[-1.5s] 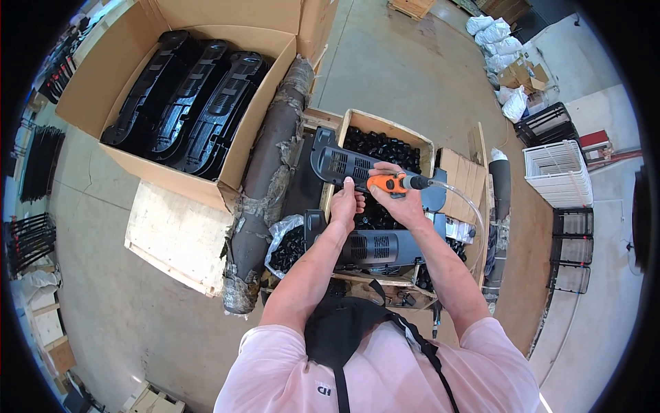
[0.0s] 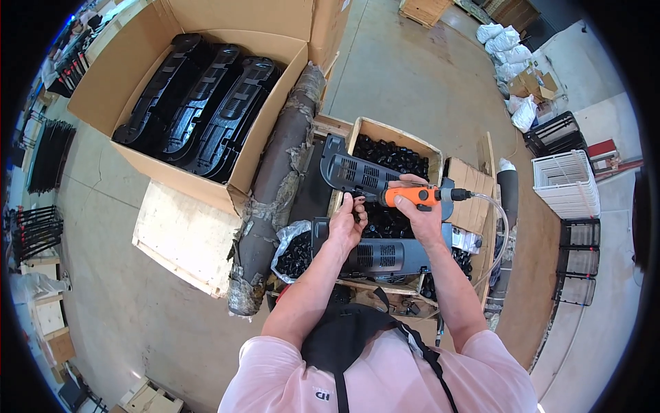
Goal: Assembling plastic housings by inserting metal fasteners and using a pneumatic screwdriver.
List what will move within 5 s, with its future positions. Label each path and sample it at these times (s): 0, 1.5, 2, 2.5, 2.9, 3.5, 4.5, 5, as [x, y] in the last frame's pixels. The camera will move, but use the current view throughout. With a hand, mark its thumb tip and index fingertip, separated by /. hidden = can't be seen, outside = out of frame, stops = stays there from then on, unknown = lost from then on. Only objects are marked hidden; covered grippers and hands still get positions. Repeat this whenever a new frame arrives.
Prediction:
orange pneumatic screwdriver: [412, 196] [405, 196] [396, 189] [387, 184] [385, 186] [375, 191] [435, 285] [435, 274]
left hand: [349, 194]/[361, 198] [354, 193]/[370, 197] [366, 193]/[372, 204] [363, 191]/[371, 203] [363, 192]/[371, 205] [365, 187]/[370, 203] [363, 267]/[366, 266] [352, 256]/[354, 248]
right hand: [398, 199]/[402, 178] [390, 200]/[395, 178] [381, 191]/[387, 170] [371, 190]/[374, 172] [369, 192]/[371, 174] [365, 196]/[366, 172] [424, 284]/[430, 270] [427, 275]/[435, 260]

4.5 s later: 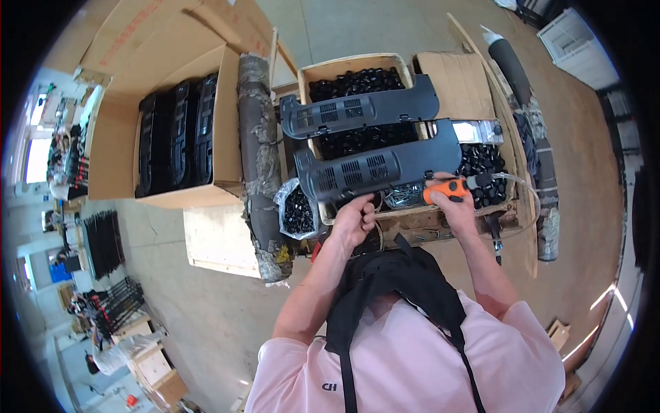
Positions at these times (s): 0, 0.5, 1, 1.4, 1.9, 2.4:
orange pneumatic screwdriver: [449, 190] [441, 177] [450, 247] [436, 249] [426, 233] [428, 225]
dark vented plastic housing: [379, 167] [379, 167] [371, 145] [357, 135] [358, 101] [364, 100]
left hand: [367, 198]/[373, 196] [359, 192]/[361, 184] [368, 171]/[366, 126] [341, 154]/[351, 107] [354, 127]/[353, 82] [349, 123]/[361, 82]
right hand: [434, 193]/[437, 175] [431, 182]/[437, 162] [438, 248]/[444, 234] [428, 246]/[434, 239] [420, 227]/[421, 226] [417, 229]/[413, 228]

